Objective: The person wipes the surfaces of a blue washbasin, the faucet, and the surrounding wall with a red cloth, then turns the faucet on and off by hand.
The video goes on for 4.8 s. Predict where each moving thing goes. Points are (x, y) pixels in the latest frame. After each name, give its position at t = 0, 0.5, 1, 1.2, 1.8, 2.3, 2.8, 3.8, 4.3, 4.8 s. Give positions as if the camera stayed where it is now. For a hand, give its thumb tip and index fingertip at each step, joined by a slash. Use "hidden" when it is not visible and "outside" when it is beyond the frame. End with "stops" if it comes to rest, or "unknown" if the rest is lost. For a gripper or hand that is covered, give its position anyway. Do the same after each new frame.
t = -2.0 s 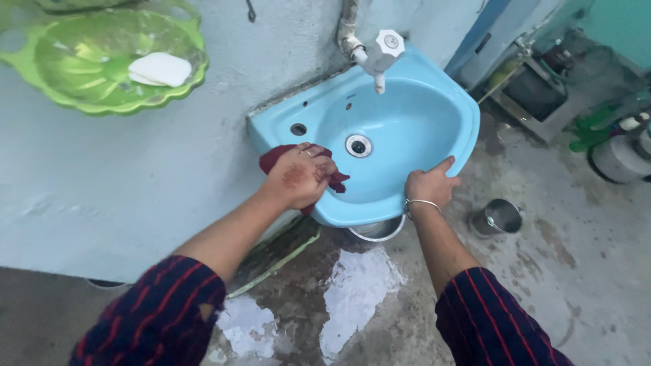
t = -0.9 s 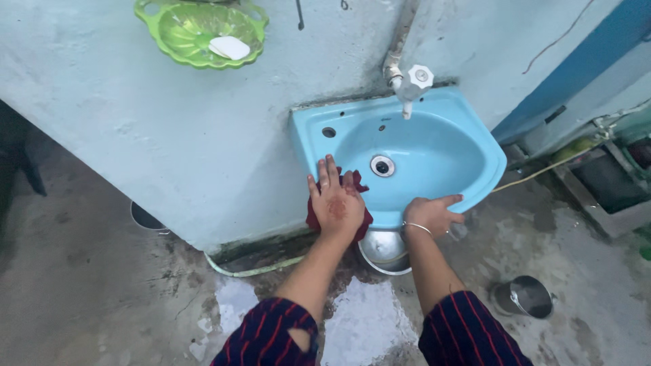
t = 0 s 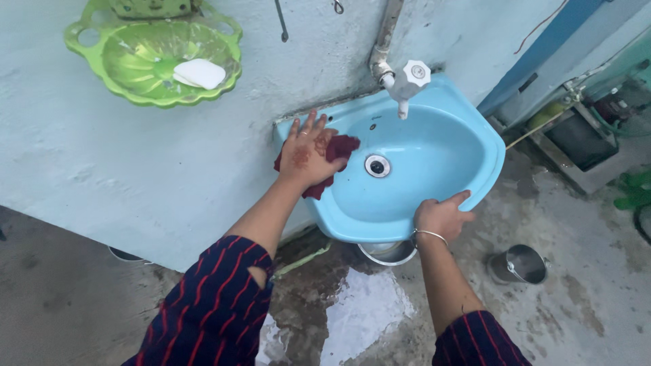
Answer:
dark red cloth: (318, 163) (338, 220) (346, 221) (343, 217) (319, 179) (313, 168) (327, 191) (357, 225) (404, 225) (477, 193)
left hand: (344, 164)/(333, 134) (363, 232)/(352, 221) (359, 227)/(364, 215) (347, 225)/(358, 212) (316, 178)/(335, 170) (316, 170)/(333, 156) (336, 198)/(347, 183) (377, 220)/(369, 205) (420, 220)/(412, 206) (500, 173)/(475, 169)
right hand: (436, 203)/(474, 192) (435, 198)/(473, 190) (435, 200)/(472, 191) (435, 200)/(474, 191) (437, 206)/(474, 195) (435, 207)/(473, 196) (435, 203)/(471, 194) (423, 200)/(458, 185) (441, 215)/(470, 182) (504, 176)/(498, 168)

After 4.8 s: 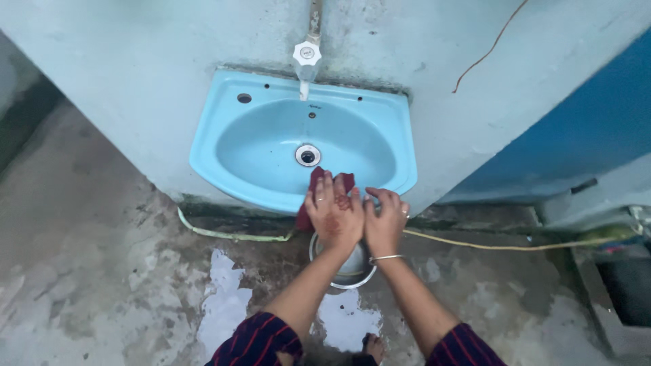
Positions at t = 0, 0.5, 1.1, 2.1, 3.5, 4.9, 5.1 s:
dark red cloth: (325, 196) (385, 187) (388, 168) (335, 187) (315, 199) (324, 199) (358, 195)
left hand: (356, 190)/(338, 175) (387, 195)/(369, 175) (284, 211)/(273, 191) (198, 151)/(178, 139) (198, 161)/(188, 142) (226, 171)/(226, 155) (271, 179)/(255, 169)
right hand: (367, 199)/(370, 191) (399, 180)/(395, 166) (401, 175)/(378, 164) (284, 195)/(287, 189) (310, 216)/(292, 179) (324, 224)/(300, 186) (359, 221)/(335, 188)

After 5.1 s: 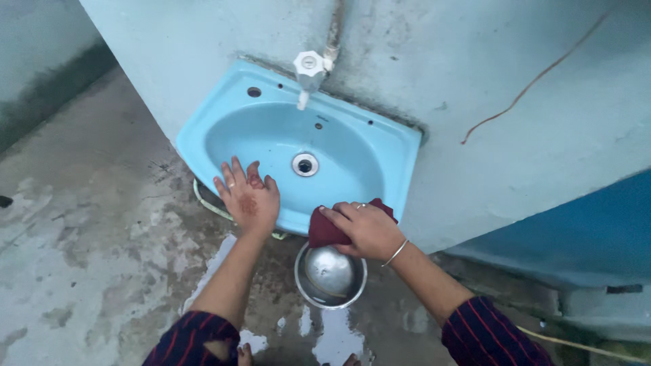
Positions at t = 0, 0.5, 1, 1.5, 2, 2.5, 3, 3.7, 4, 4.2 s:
dark red cloth: (346, 224) (397, 199) (397, 153) (392, 173) (379, 210) (365, 234) (391, 184) (412, 154) (407, 163) (395, 174)
left hand: (267, 180)/(256, 166) (289, 195)/(273, 186) (290, 202)/(280, 196) (291, 201)/(287, 202) (290, 199)/(291, 202) (295, 204)/(286, 204) (284, 174)/(267, 168) (268, 177)/(269, 178) stops
right hand: (339, 251)/(322, 209) (394, 226)/(377, 201) (376, 163)/(376, 132) (375, 184)/(392, 151) (362, 214)/(377, 193) (353, 236)/(368, 209) (380, 180)/(416, 165) (406, 142)/(445, 140) (391, 160)/(421, 148) (383, 176)/(406, 164)

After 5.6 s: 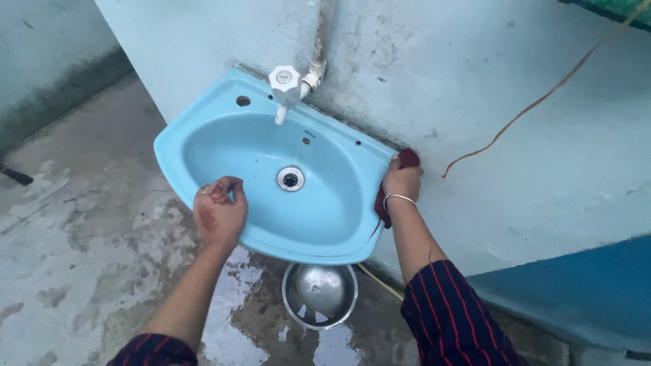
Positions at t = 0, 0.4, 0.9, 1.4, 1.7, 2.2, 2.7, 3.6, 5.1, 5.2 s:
dark red cloth: (397, 183) (403, 184) (383, 217) (361, 246) (288, 249) (297, 222) (287, 230) (205, 195) (213, 203) (224, 212)
left hand: (238, 184)/(238, 194) (237, 179)/(238, 184) (240, 177)/(242, 180) (248, 188)/(255, 190) (252, 188)/(261, 195) (193, 187)/(193, 163) (199, 183)/(199, 164) (175, 152)/(193, 153) (168, 214)/(177, 196) (180, 219)/(188, 198)
right hand: (395, 156)/(414, 173) (400, 161)/(414, 177) (379, 193)/(390, 210) (362, 226)/(384, 253) (301, 218)/(310, 245) (268, 242)/(298, 196) (267, 257)/(280, 223) (177, 198)/(197, 164) (206, 200)/(192, 170) (217, 213)/(203, 182)

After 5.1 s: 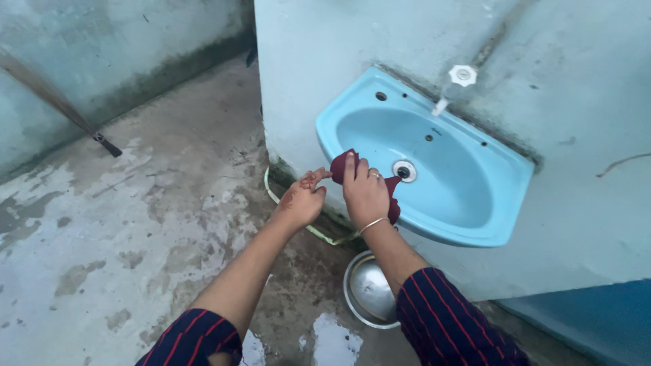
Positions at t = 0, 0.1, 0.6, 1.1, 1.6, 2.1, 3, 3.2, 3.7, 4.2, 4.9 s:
dark red cloth: (364, 185) (375, 194) (435, 231) (490, 241) (475, 241) (389, 209) (337, 147) (336, 146) (395, 207) (462, 241) (444, 239)
left hand: (322, 190)/(327, 175) (336, 195)/(340, 178) (385, 220)/(384, 202) (382, 218)/(378, 212) (388, 208)/(382, 216) (356, 196)/(361, 178) (312, 132)/(319, 122) (318, 133)/(318, 125) (366, 203)/(374, 169) (445, 275)/(440, 226) (439, 253)/(437, 229)
right hand: (355, 182)/(354, 153) (365, 195)/(364, 165) (416, 243)/(422, 209) (474, 262)/(474, 226) (445, 261)/(458, 221) (367, 203)/(380, 179) (328, 130)/(340, 120) (321, 136)/(338, 118) (366, 206)/(371, 180) (461, 267)/(468, 224) (441, 260)/(456, 232)

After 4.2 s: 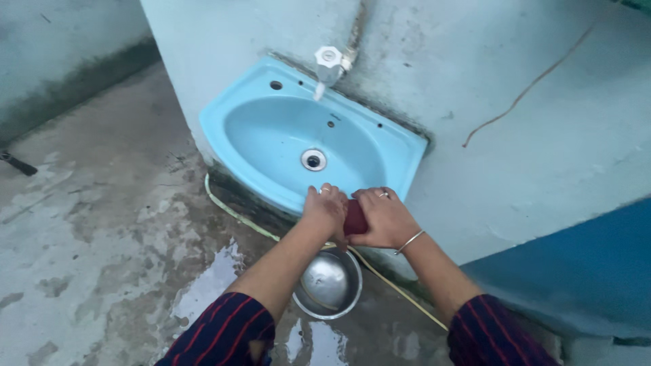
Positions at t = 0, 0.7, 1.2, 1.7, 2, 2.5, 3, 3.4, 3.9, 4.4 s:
dark red cloth: (354, 217) (337, 216) (271, 197) (220, 152) (214, 140) (223, 149) (258, 186) (306, 212) (336, 223) (326, 220)
left hand: (340, 252)/(338, 204) (334, 231)/(332, 207) (270, 221)/(275, 188) (216, 161)/(232, 145) (216, 142)/(230, 131) (231, 143)/(235, 135) (259, 179)/(259, 166) (303, 209)/(297, 190) (330, 221)/(326, 202) (332, 237)/(323, 209)
right hand: (350, 241)/(358, 199) (334, 237)/(345, 208) (266, 214)/(286, 194) (215, 167)/(235, 152) (211, 154)/(231, 140) (215, 162)/(234, 145) (257, 204)/(269, 176) (309, 231)/(312, 197) (341, 243)/(341, 208) (325, 240)/(333, 206)

